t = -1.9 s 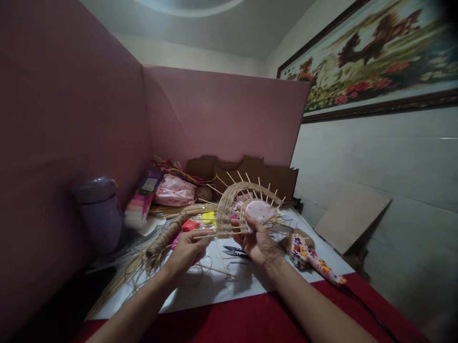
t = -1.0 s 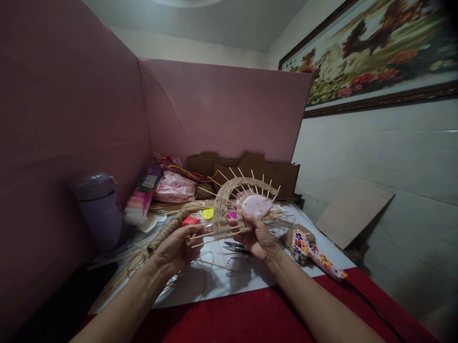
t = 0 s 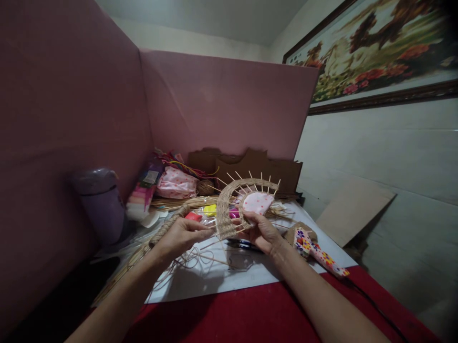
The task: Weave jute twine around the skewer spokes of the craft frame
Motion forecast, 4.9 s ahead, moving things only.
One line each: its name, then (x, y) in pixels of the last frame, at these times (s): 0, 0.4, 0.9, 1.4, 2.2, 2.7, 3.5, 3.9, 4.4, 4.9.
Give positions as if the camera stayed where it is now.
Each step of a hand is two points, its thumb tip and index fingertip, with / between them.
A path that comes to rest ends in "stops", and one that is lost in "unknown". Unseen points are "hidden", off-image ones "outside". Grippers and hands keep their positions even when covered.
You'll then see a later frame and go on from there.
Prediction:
loose strand of jute twine: (189, 257) (194, 256) (194, 258) (192, 257) (205, 257) (206, 256) (202, 255) (203, 256) (199, 256) (184, 253)
left hand: (213, 233)/(214, 235) (214, 234)/(216, 233) (217, 231)/(219, 236) (218, 232)/(219, 238) (224, 236)/(220, 224) (224, 236)/(220, 224) (213, 221)/(211, 225) (214, 222)/(211, 227) (214, 222)/(211, 228) (206, 218)/(201, 224)
right hand: (243, 215)/(240, 214) (240, 217)/(236, 219) (244, 215)/(237, 212) (244, 213)/(235, 206) (245, 209)/(238, 202) (244, 210)/(238, 203) (244, 211)/(237, 206) (242, 213)/(235, 206) (241, 214)/(234, 207) (241, 219)/(235, 220)

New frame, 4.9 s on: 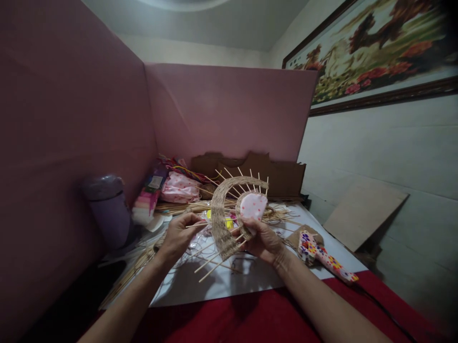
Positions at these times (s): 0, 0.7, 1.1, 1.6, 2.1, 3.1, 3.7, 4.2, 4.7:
semicircular jute and skewer craft frame with pink dotted center: (238, 208) (235, 213) (232, 218) (231, 220) (233, 218) (251, 205) (269, 193) (266, 194) (259, 194)
loose strand of jute twine: (187, 256) (181, 257) (181, 259) (174, 260) (173, 260) (188, 274) (202, 283) (202, 286) hidden
left hand: (209, 222)/(204, 228) (199, 222)/(194, 226) (200, 224)/(196, 227) (199, 223)/(198, 225) (202, 225)/(201, 226) (186, 223)/(191, 222) (212, 259)/(226, 251) (214, 258)/(229, 249) unknown
right hand: (243, 222)/(238, 223) (240, 226)/(235, 231) (239, 232)/(236, 237) (242, 231)/(238, 238) (244, 230)/(234, 233) (262, 220)/(257, 219) (273, 199)/(263, 190) (271, 199)/(261, 190) (265, 204)/(254, 198)

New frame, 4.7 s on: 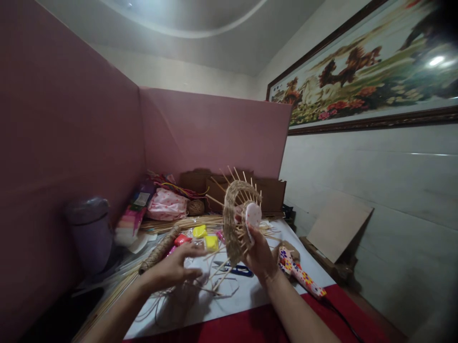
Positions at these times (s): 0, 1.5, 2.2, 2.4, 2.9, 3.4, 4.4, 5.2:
semicircular jute and skewer craft frame with pink dotted center: (242, 215) (225, 230) (223, 231) (222, 231) (222, 233) (218, 240) (216, 248) (218, 249)
loose strand of jute twine: hidden (178, 289) (176, 291) (176, 289) (168, 291) (164, 299) stops
right hand: (246, 225)/(237, 218) (232, 242)/(225, 249) (231, 246)/(225, 255) (230, 247)/(225, 257) (232, 251)/(224, 261) (230, 255)/(226, 267) (233, 264)/(220, 265) (234, 263)/(215, 266)

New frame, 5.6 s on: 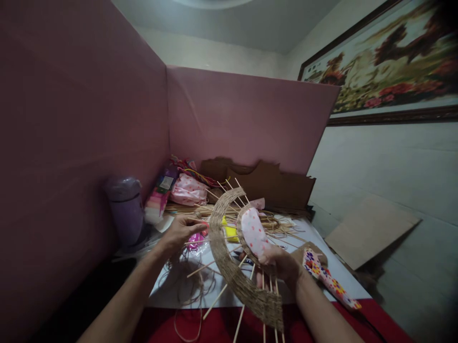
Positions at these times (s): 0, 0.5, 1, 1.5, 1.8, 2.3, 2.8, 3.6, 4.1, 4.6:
semicircular jute and skewer craft frame with pink dotted center: (240, 241) (239, 244) (237, 246) (236, 248) (236, 251) (236, 257) (235, 257) (235, 258) (235, 260) (231, 264)
loose strand of jute twine: (190, 280) (193, 289) (193, 286) (192, 286) (192, 288) (190, 292) (189, 296) (187, 295) (186, 297) (185, 300)
left hand: (210, 226)/(205, 231) (196, 221)/(185, 231) (203, 226)/(200, 229) (205, 225)/(201, 229) (201, 225)/(196, 226) (199, 223)/(193, 229) (200, 224)/(193, 230) (194, 218)/(185, 230) (194, 224)/(185, 230) (189, 216)/(184, 224)
right hand: (261, 262)/(238, 261) (262, 263)/(241, 261) (259, 266)/(250, 263) (261, 268)/(247, 268) (262, 271)/(246, 268) (266, 279)/(245, 279) (265, 282)/(241, 277) (266, 282)/(248, 278) (267, 284)/(247, 276) (262, 287)/(253, 277)

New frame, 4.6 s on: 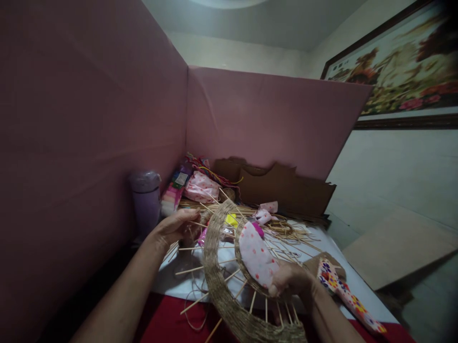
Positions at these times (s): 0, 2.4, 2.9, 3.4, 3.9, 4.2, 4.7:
semicircular jute and skewer craft frame with pink dotted center: (241, 263) (243, 262) (243, 263) (254, 248) (254, 226) stops
loose strand of jute twine: (196, 292) (199, 286) (197, 284) (199, 280) (207, 277) (213, 279) (214, 277)
left hand: (202, 212)/(197, 219) (209, 216)/(209, 216) (213, 215)/(212, 216) (211, 218)/(207, 221) (229, 234)/(220, 242) (234, 237)/(225, 247) (232, 231)/(225, 240)
right hand: (272, 291)/(263, 279) (273, 286)/(266, 276) (273, 288)/(262, 274) (280, 247)/(272, 260) (275, 226)/(269, 222) (272, 232)/(268, 223) (264, 239)/(267, 229)

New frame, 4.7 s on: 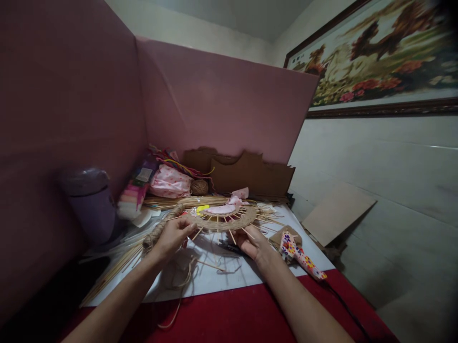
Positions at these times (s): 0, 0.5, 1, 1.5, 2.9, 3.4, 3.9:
semicircular jute and skewer craft frame with pink dotted center: (222, 215) (221, 213) (221, 214) (230, 199) (181, 210) stops
loose strand of jute twine: (183, 274) (184, 274) (183, 272) (174, 270) (206, 266) (205, 267) (201, 273)
left hand: (201, 224)/(194, 234) (196, 216)/(192, 225) (203, 225)/(199, 234) (183, 204)/(179, 217) (178, 213)/(180, 208) (179, 212)/(180, 208) (176, 213)/(175, 207)
right hand: (234, 226)/(237, 216) (240, 226)/(238, 214) (231, 221)/(230, 212) (245, 213)/(237, 204) (223, 223)/(222, 228) (220, 228)/(219, 229) (223, 228)/(218, 224)

